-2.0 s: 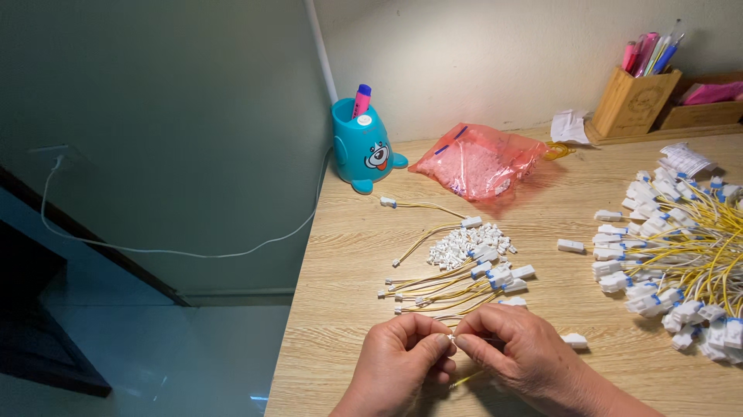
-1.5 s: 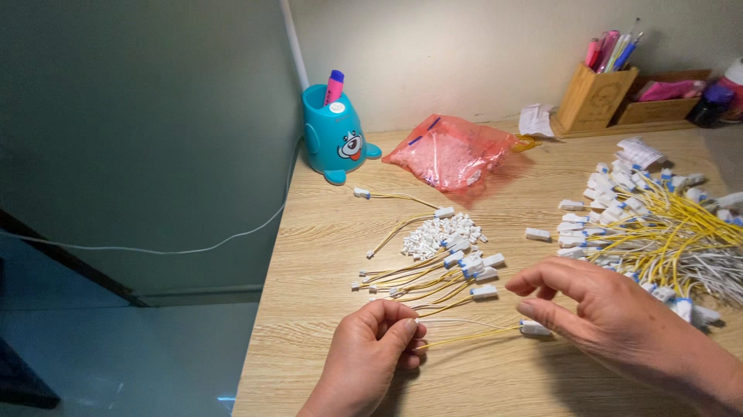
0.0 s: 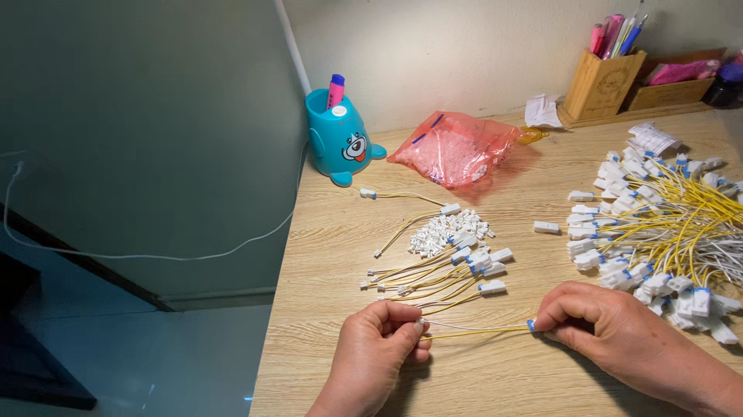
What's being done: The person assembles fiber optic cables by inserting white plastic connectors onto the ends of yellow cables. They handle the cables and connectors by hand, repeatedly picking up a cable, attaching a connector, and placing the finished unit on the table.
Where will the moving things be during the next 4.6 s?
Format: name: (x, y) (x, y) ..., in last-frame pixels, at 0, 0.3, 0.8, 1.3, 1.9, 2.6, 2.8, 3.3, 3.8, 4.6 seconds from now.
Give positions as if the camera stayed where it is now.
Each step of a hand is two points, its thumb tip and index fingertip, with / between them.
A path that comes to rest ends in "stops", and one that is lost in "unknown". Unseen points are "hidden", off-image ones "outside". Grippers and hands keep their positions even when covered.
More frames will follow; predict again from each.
yellow and white cable with plug: (482, 329) (486, 329) (489, 329) (437, 333) (433, 327) (438, 317) stops
right hand: (545, 333)/(539, 334) (549, 333)/(547, 332) (547, 338)/(527, 303) (445, 347)/(439, 338) (439, 336)/(443, 337) (448, 326)/(456, 332) stops

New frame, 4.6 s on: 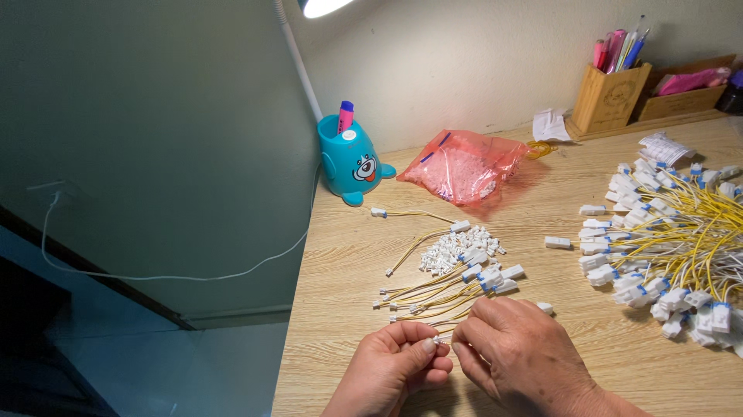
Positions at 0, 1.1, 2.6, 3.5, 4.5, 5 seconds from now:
right hand: (454, 343)/(466, 345) (465, 327)/(468, 331) (457, 333)/(475, 345) (455, 331)/(473, 345) (454, 335)/(475, 349) (450, 335)/(475, 350)

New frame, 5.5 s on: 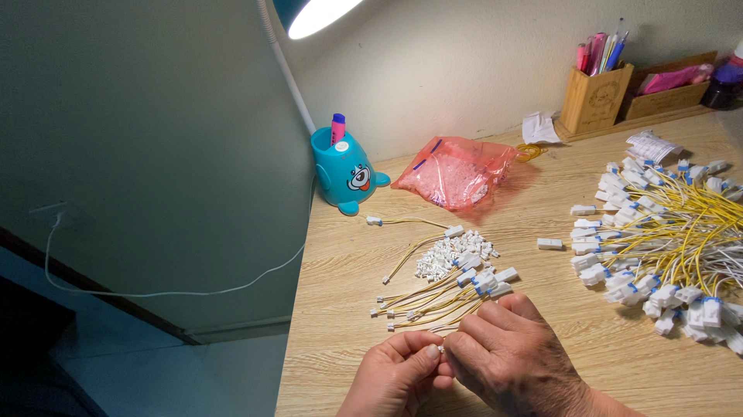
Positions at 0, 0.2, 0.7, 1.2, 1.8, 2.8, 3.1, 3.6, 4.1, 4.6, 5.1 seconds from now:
yellow and white cable with plug: (443, 341) (445, 340) (467, 333) (456, 327) (455, 318) (454, 328) (454, 328) (451, 326) (449, 328) (447, 336) (445, 349)
small white connector: (440, 349) (442, 348) (429, 338) (400, 326) (403, 325) (402, 335) (401, 335) (399, 333) (395, 334) (394, 343) (400, 356)
left hand: (440, 351)/(442, 345) (441, 351)/(443, 345) (427, 338)/(428, 331) (395, 328)/(403, 317) (400, 325)/(404, 319) (401, 336)/(406, 329) (399, 334)/(404, 327) (397, 333)/(390, 319) (393, 333)/(381, 321) (396, 342)/(380, 330) (393, 358)/(401, 354)
right hand: (438, 348)/(459, 354) (444, 342)/(467, 357) (460, 353)/(456, 297) (502, 342)/(488, 329) (506, 310)/(502, 293) (517, 316)/(513, 310) (523, 313)/(513, 305) (522, 315)/(513, 306) (522, 315)/(513, 307) (516, 324)/(509, 318) (500, 336)/(497, 334)

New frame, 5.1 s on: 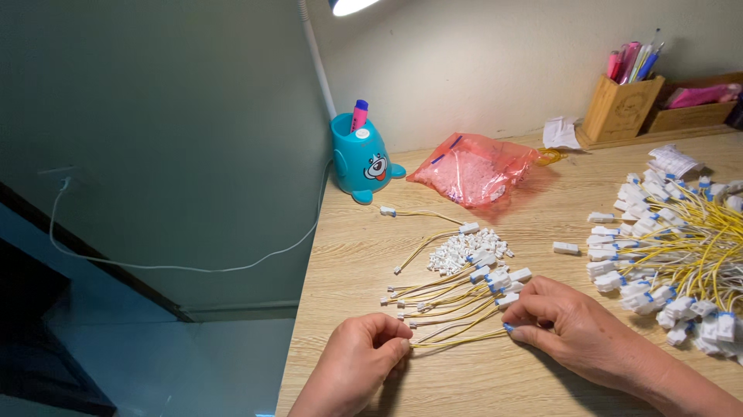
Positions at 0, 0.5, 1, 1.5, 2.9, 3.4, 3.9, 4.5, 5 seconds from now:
yellow and white cable with plug: (462, 338) (463, 303) stops
yellow and white cable with plug: (567, 248) (567, 248) (563, 246) (603, 173) (491, 339) (500, 342) stops
bunch of yellow cables with connectors: (459, 293) (459, 293) (459, 293) (459, 293) (459, 293) (448, 278) (462, 292) stops
small white connector: (411, 343) (411, 322) hidden hidden hidden hidden hidden hidden hidden
left hand: (404, 344)/(412, 342) (409, 325)/(405, 315) (412, 309)/(405, 288) (439, 316)/(433, 296) (432, 341)/(432, 335) (435, 333)/(421, 324) (416, 258)/(418, 253) (404, 246)/(408, 240) (402, 252)/(402, 259)
right hand: (511, 333)/(508, 330) (497, 295)/(492, 284) (561, 249)/(566, 236) (604, 179)/(600, 175) (542, 344)/(534, 322) (479, 257)/(464, 246) (471, 249)/(466, 239) (502, 251)/(503, 250) (505, 266)/(510, 264)

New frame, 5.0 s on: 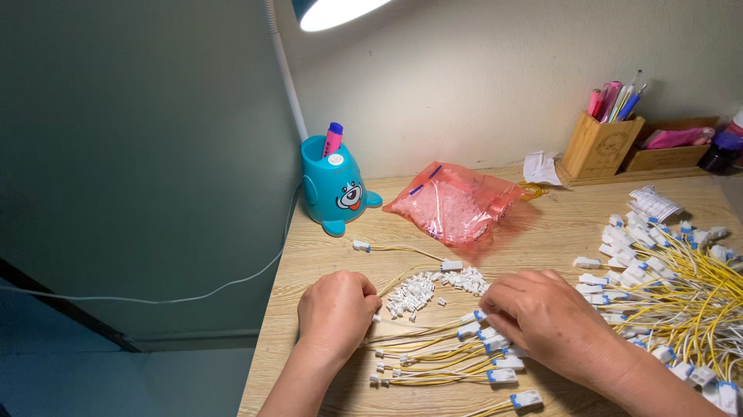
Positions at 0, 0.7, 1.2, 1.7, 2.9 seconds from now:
curved yellow cable with connectors: (409, 273) (394, 230) (394, 237) stops
left hand: (373, 300)/(373, 307) (356, 240)/(361, 249) (419, 282)/(421, 275) (438, 296)/(442, 296) (341, 318)/(343, 310)
right hand: (486, 319)/(492, 316) (480, 323)/(488, 324) (479, 328)/(487, 330) (485, 328)/(492, 329) (484, 330)/(475, 317)

